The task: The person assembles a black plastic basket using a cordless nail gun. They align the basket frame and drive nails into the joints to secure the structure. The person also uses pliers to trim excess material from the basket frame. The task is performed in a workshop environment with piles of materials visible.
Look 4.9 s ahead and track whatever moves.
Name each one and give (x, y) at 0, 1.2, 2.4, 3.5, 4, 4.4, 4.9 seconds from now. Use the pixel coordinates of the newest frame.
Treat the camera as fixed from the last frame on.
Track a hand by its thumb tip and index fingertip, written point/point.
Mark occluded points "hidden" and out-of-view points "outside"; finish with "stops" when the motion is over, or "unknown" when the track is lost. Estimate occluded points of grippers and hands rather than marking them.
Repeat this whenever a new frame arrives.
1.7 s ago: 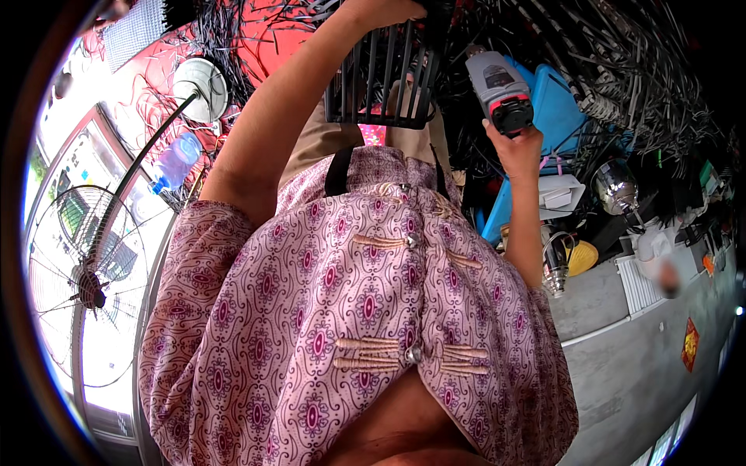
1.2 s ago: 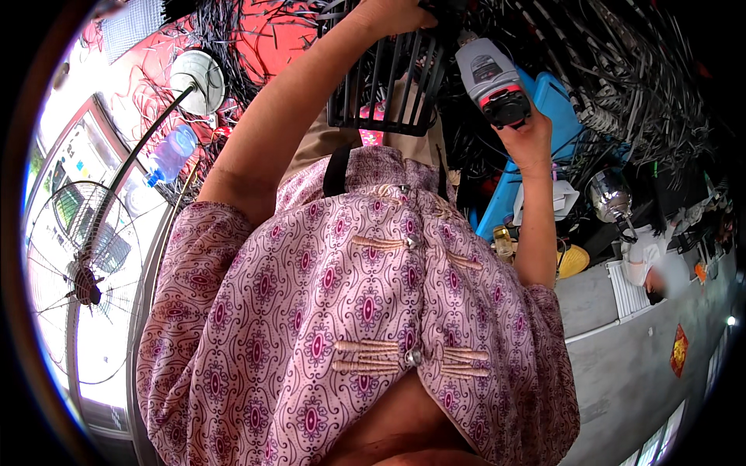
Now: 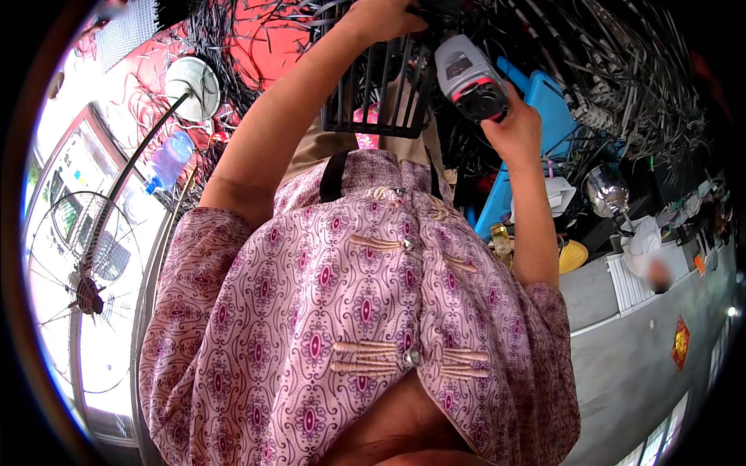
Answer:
gray and red nail gun: (469, 77) (549, 134) (562, 140) stops
black slatted basket frame: (380, 72) (387, 52) (385, 63) (389, 67) (387, 69) (378, 67) (374, 66)
bunch of black plastic strips: hidden (408, 3) (413, 15) (420, 21) (417, 25) (407, 24) (409, 23)
left hand: (422, 27)/(406, 18) (414, 26)/(398, 23) (418, 30)/(404, 28) (424, 36)/(398, 28) (425, 41)/(398, 33) (414, 41)/(391, 32) (419, 43)/(391, 34)
right hand: (476, 105)/(491, 77) (543, 121)/(555, 134) (451, 33)/(443, 32) (465, 41)/(450, 41) (434, 51)/(434, 37) stops

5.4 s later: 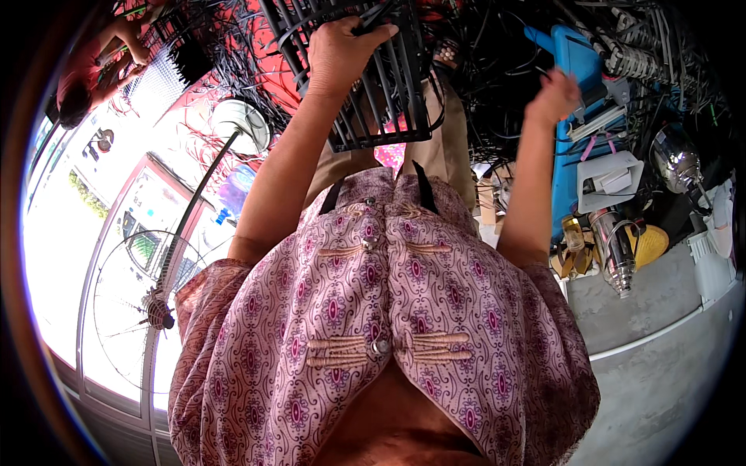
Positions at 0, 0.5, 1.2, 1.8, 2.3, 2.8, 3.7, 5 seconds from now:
gray and red nail gun: (599, 96) (587, 103) (463, 99) (404, 96) (403, 91) (391, 89) (577, 152) (517, 104)
black slatted basket frame: (364, 68) (354, 69) (383, 69) (395, 67) (393, 69) (391, 70) (381, 47) (387, 66)
bunch of black plastic strips: (373, 16) (366, 18) (384, 15) (405, 12) (404, 13) (402, 14) hidden (378, 31)
left hand: (391, 32)/(365, 38) (379, 35)/(356, 36) (402, 32)/(375, 32) (418, 26)/(394, 25) (418, 28)/(396, 27) (416, 28)/(392, 27) (209, 142)/(208, 138) (394, 43)/(380, 47)
right hand: (555, 70)/(564, 67) (580, 87)/(587, 101) (498, 131)/(515, 104) (483, 124)/(490, 72) (490, 118)/(489, 69) (487, 116)/(482, 69) (562, 162)/(566, 166) (520, 139)/(532, 137)

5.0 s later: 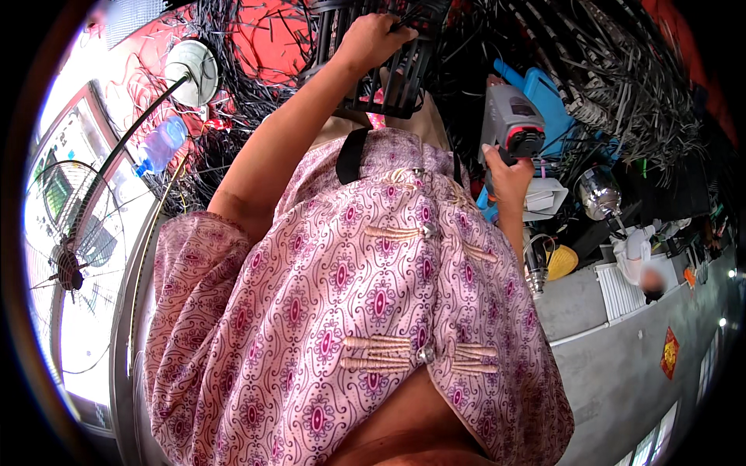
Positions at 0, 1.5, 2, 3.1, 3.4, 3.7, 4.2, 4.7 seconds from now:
gray and red nail gun: (512, 119) (450, 94) (449, 97) (456, 84) (520, 149) (531, 155) (516, 120) (464, 106)
bunch of black plastic strips: (404, 20) (420, 18) (424, 18) (420, 17) (367, 2) (271, 9) (423, 9) (427, 22)
left hand: (415, 35)/(397, 33) (433, 28)/(408, 26) (435, 30)/(410, 28) (431, 26)/(413, 24) outside/(385, 2) outside (425, 26)/(436, 19) (431, 35)/(424, 28)
right hand: (487, 146)/(496, 148) (456, 121)/(475, 92) (454, 122)/(475, 95) (460, 115)/(479, 91) (500, 164)/(509, 167) (512, 167)/(516, 173) (492, 141)/(503, 142) (463, 138)/(478, 117)

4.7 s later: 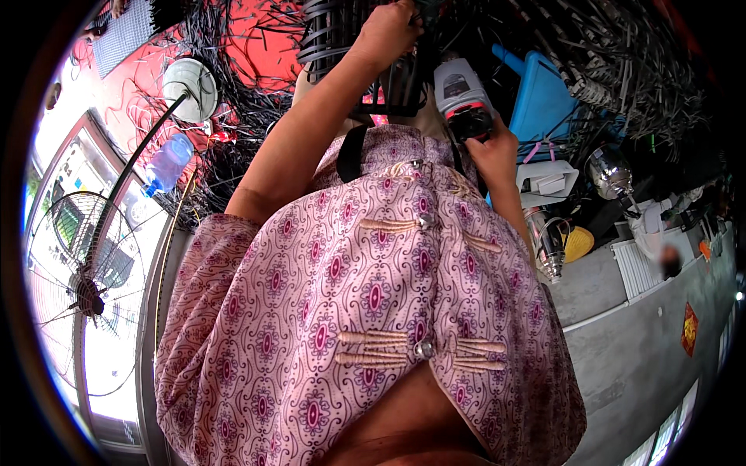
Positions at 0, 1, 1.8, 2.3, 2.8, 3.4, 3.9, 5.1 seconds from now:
gray and red nail gun: (462, 99) (451, 84) (555, 125) (535, 106) (556, 116) stops
black slatted basket frame: (367, 49) (367, 49) (390, 50) (377, 5) outside stops
bunch of black plastic strips: (415, 17) (424, 22) (408, 13) (413, 20) (438, 30) (419, 51) (417, 35) (422, 96)
left hand: (421, 30)/(413, 23) (425, 30)/(420, 24) (414, 13)/(411, 9) (421, 26)/(418, 18) (445, 58)/(448, 79) (410, 27)/(422, 45) outside (407, 103)/(401, 100)
right hand: (464, 131)/(477, 108) (463, 113)/(476, 78) (538, 132)/(543, 133) (544, 104)/(543, 109) (435, 44)/(432, 29) (452, 43)/(449, 49) (418, 47)/(408, 56) (444, 111)/(447, 96)

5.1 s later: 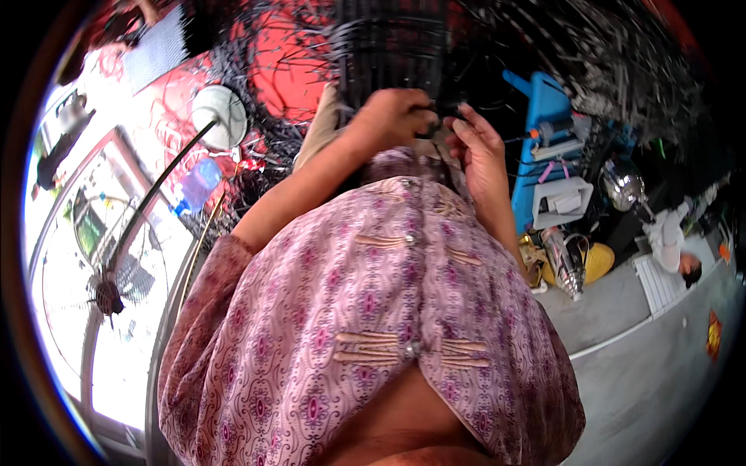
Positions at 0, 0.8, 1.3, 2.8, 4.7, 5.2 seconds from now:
gray and red nail gun: (562, 128) (551, 123) (571, 147) (445, 105) (500, 122) (464, 118)
black slatted basket frame: (390, 52) (385, 69) (366, 75) (376, 81) (390, 85) (389, 86)
bunch of black plastic strips: (441, 111) (382, 76) (367, 65) (403, 52) (419, 51) (418, 51)
left hand: (429, 117)/(423, 115) (395, 85)/(394, 89) (377, 78)/(374, 74) (409, 58)/(399, 58) (420, 66)/(409, 63) (421, 64)/(408, 61)
right hand: (460, 122)/(461, 110) (549, 114)/(556, 132) (566, 142)/(570, 144) (460, 131)/(469, 99) (489, 154)/(499, 147) (469, 141)/(483, 117)

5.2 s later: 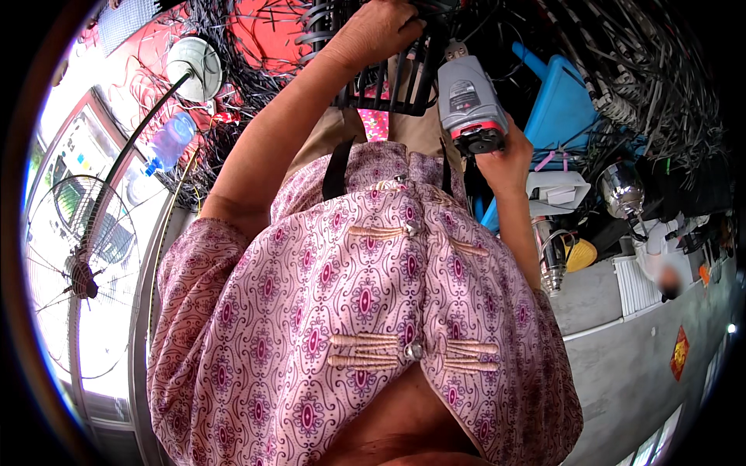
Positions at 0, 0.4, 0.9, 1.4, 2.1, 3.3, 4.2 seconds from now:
gray and red nail gun: (470, 104) (465, 97) (453, 95) (535, 137) (512, 115) (454, 94) (530, 128)
black slatted basket frame: (379, 49) (378, 50) (378, 47) (363, 42) (369, 37) (374, 44) (361, 46)
bunch of black plastic strips: (423, 10) (422, 18) (430, 17) outside (388, 8) (405, 21) (333, 7)
left hand: (424, 26)/(408, 21) (427, 29)/(414, 24) (434, 30)/(420, 26) outside (408, 32)/(404, 28) (412, 33)/(404, 27) (340, 12)/(353, 9)
right hand: (470, 130)/(491, 103) (468, 125)/(490, 96) (467, 125)/(488, 93) (509, 159)/(519, 158) (487, 149)/(501, 146) (461, 126)/(481, 94) (499, 153)/(510, 153)

